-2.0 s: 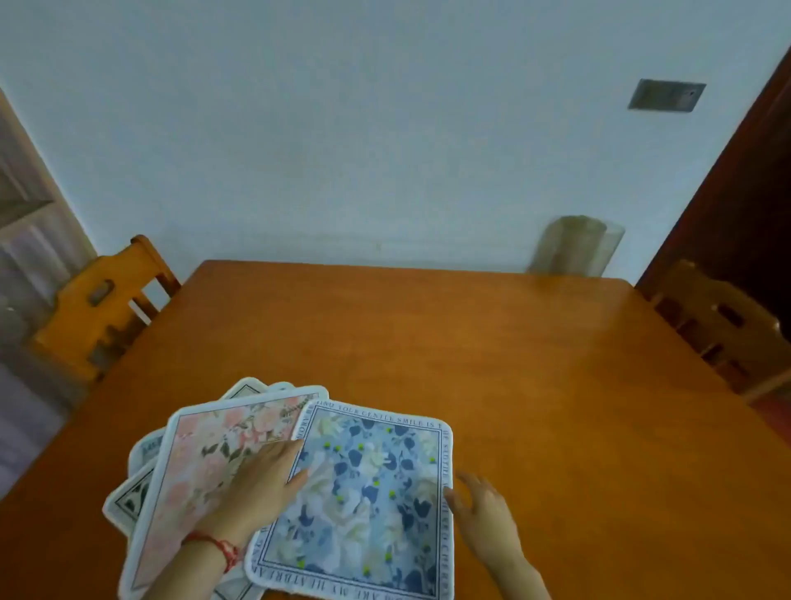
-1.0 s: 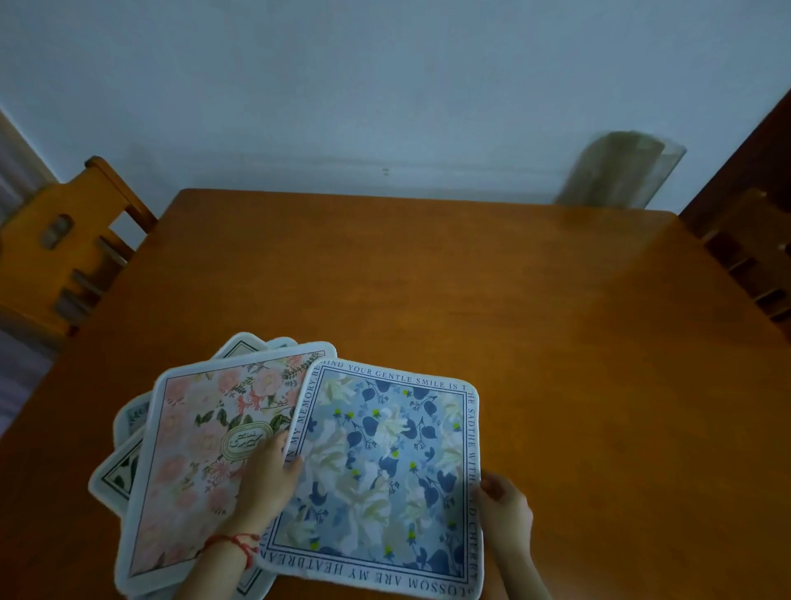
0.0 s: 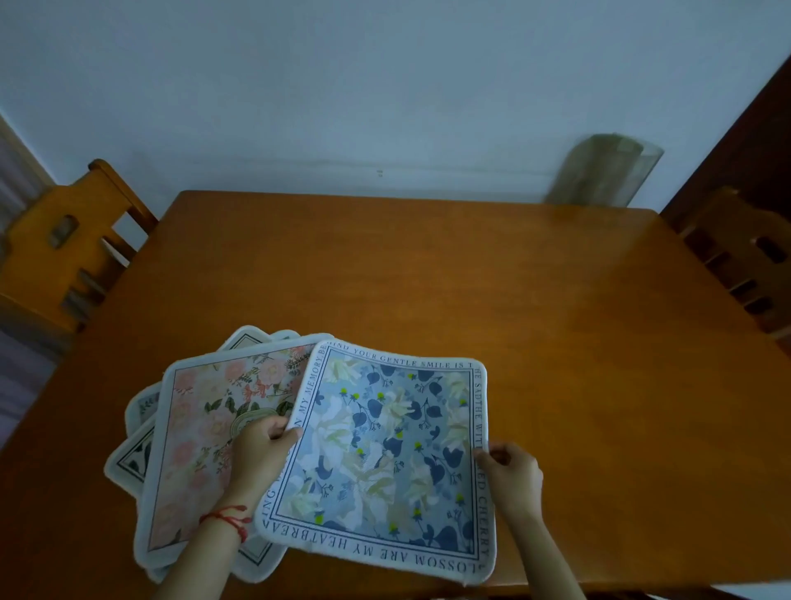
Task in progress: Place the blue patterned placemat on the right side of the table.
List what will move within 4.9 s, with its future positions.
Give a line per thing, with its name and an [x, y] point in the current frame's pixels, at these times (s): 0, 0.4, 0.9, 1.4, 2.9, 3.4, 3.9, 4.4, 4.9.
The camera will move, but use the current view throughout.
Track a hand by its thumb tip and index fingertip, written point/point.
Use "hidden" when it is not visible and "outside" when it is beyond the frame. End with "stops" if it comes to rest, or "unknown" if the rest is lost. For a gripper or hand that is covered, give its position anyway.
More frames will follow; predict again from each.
blue floral placemat: [384, 449] [396, 463] [428, 506] [525, 543] [657, 472] [613, 451] [589, 451] [582, 438] [579, 436]
left hand: [300, 429]/[303, 432] [294, 444]/[296, 449] [311, 505]/[314, 510] [419, 561]/[427, 558] [642, 482]/[645, 484] [585, 447]/[584, 448] [558, 448]/[544, 447] [554, 437]/[539, 437] [558, 437]/[543, 436]
right hand: [476, 449]/[481, 453] [498, 453]/[500, 456] [549, 479]/[552, 481] [679, 532]/[679, 530] outside [735, 436]/[736, 435] [708, 435]/[705, 436] [703, 423]/[699, 422] [705, 425]/[702, 424]

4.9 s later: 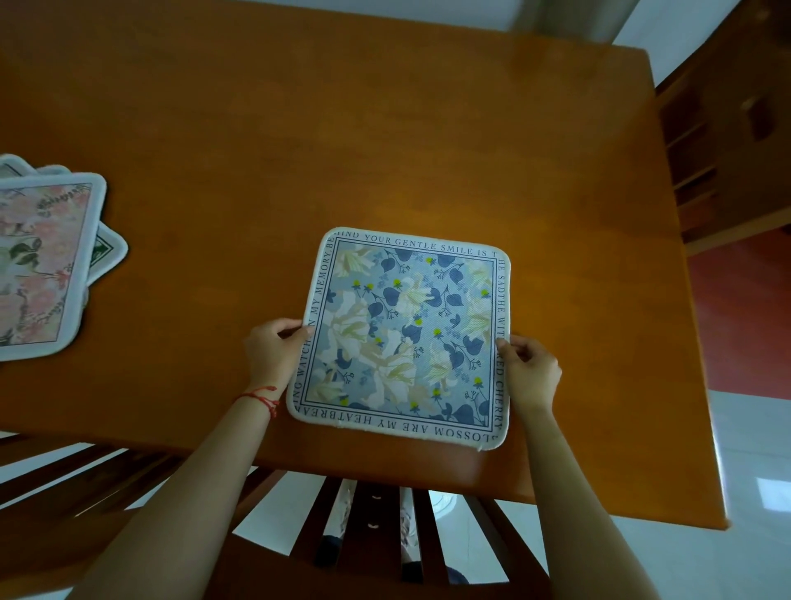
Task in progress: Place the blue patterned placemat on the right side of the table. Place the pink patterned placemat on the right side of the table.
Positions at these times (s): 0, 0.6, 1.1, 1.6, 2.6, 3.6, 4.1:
left hand: [312, 325]/[305, 322] [325, 342]/[315, 326] [303, 397]/[276, 362] [147, 479]/[115, 434] outside outside outside
right hand: [502, 338]/[503, 338] [500, 355]/[506, 347] [449, 375]/[456, 345] [287, 425]/[300, 378] outside outside outside

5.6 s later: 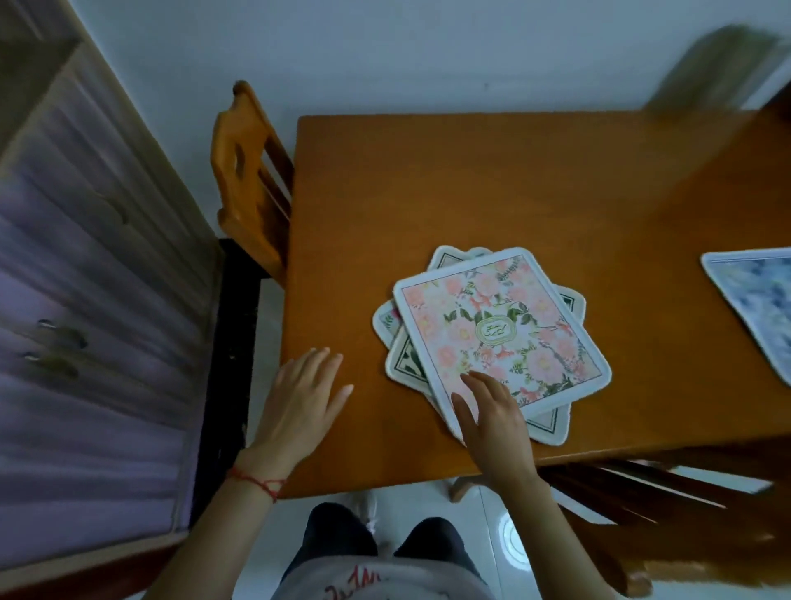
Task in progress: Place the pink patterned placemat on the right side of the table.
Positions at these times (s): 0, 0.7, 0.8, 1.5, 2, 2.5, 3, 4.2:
pink floral placemat: [497, 330] [497, 330] [497, 330] [491, 336] [489, 340] [491, 338] [509, 349] outside
left hand: [352, 376]/[333, 369] [431, 310]/[427, 291] [438, 304]/[436, 283] [461, 275]/[468, 260] [457, 272]/[459, 264] [456, 269]/[454, 269] [457, 275]/[455, 273] [607, 464]/[616, 456]
right hand: [454, 392]/[461, 379] [524, 376]/[534, 372] [531, 378]/[540, 376] [540, 399]/[554, 400] [540, 399]/[544, 401] [551, 394]/[551, 396] [601, 405]/[597, 401] outside

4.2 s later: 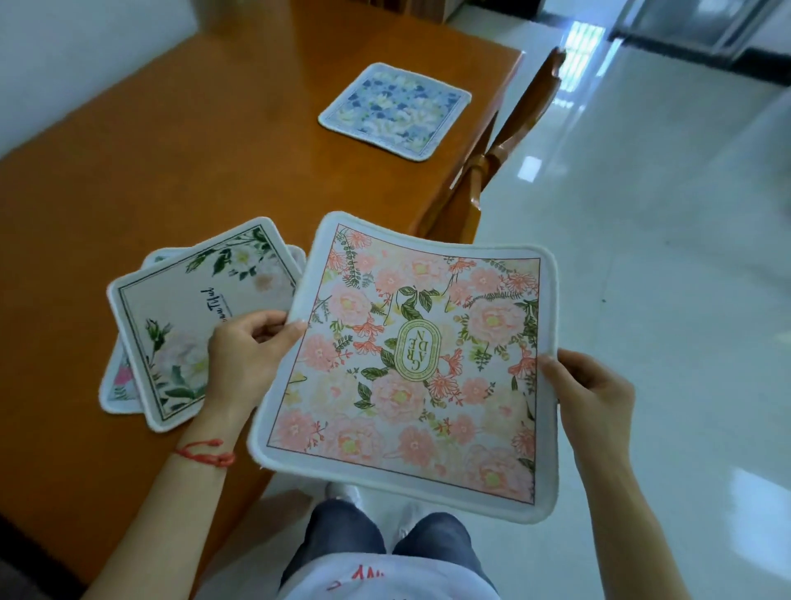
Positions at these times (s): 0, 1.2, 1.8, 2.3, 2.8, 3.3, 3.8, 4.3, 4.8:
pink floral placemat: [417, 356] [658, 360] [698, 201] [735, 121] [705, 57] [688, 9] outside outside outside
left hand: [302, 322]/[301, 311] [571, 292]/[570, 287] [620, 161]/[616, 159] [657, 100]/[654, 100] [643, 42]/[641, 40] outside outside outside outside
right hand: [541, 356]/[536, 351] [779, 412]/[777, 407] outside outside [775, 63]/[771, 64] [748, 12]/[746, 11] outside outside outside

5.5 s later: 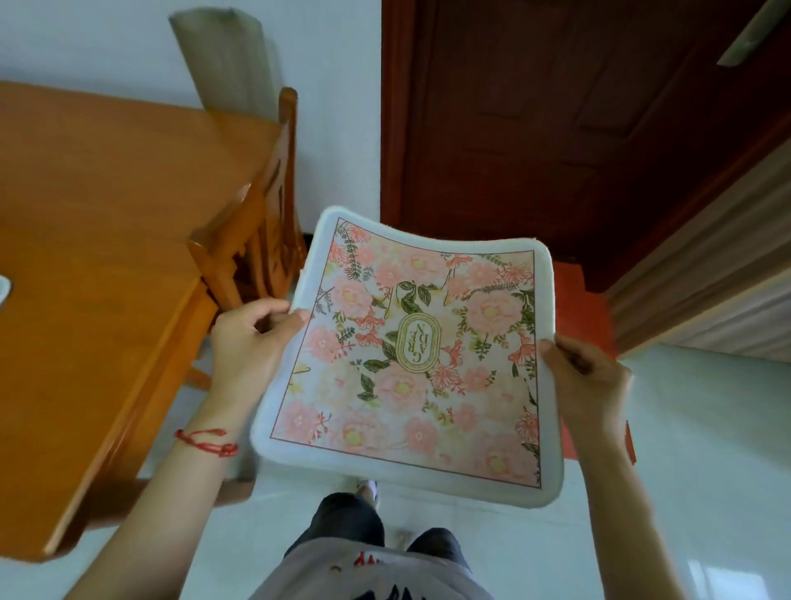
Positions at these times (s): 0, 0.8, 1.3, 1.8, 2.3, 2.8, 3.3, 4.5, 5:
pink floral placemat: [417, 349] [350, 166] [325, 100] [256, 89] [167, 95] [134, 119] [136, 156] [137, 178] [147, 180]
left hand: [306, 311]/[308, 306] [256, 150]/[253, 137] [231, 93]/[237, 101] [164, 104]/[169, 105] [78, 126]/[80, 129] [63, 155]/[65, 158] [85, 201]/[87, 204] [118, 215]/[111, 234] [127, 217]/[121, 228]
right hand: [543, 343]/[544, 328] [449, 149]/[450, 137] [400, 68]/[396, 59] [313, 48]/[310, 35] [210, 40]/[201, 33] [162, 70]/[150, 62] [160, 112]/[151, 110] [94, 145]/[85, 148] [111, 153]/[97, 154]

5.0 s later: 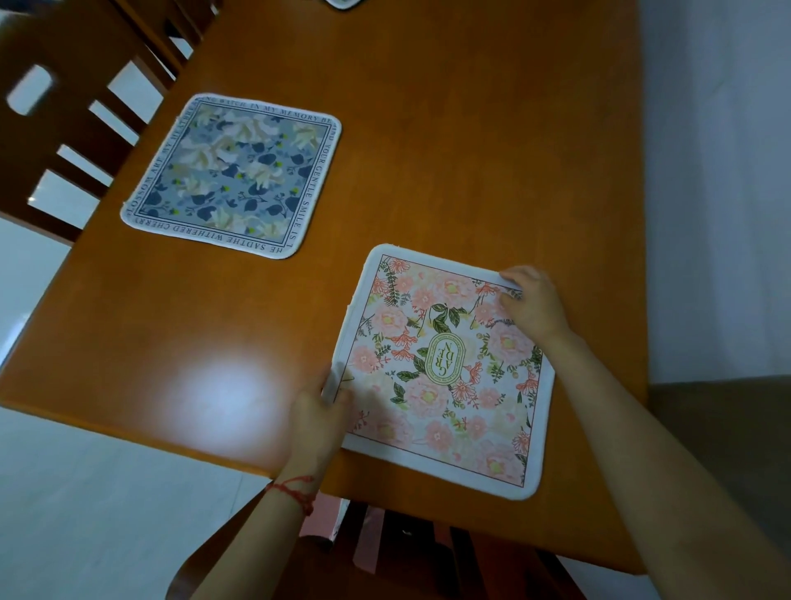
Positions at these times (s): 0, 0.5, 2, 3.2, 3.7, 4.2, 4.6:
left hand: [347, 374]/[342, 361] [345, 378]/[329, 358] [331, 338]/[314, 314] [352, 331]/[343, 303] [375, 299]/[370, 268] [370, 324]/[353, 306] [339, 391]/[320, 374]
right hand: [500, 293]/[500, 273] [517, 312]/[523, 291] [537, 339]/[551, 317] [539, 374]/[555, 352] [533, 420]/[550, 398] [562, 364]/[577, 343] [542, 305]/[553, 283]

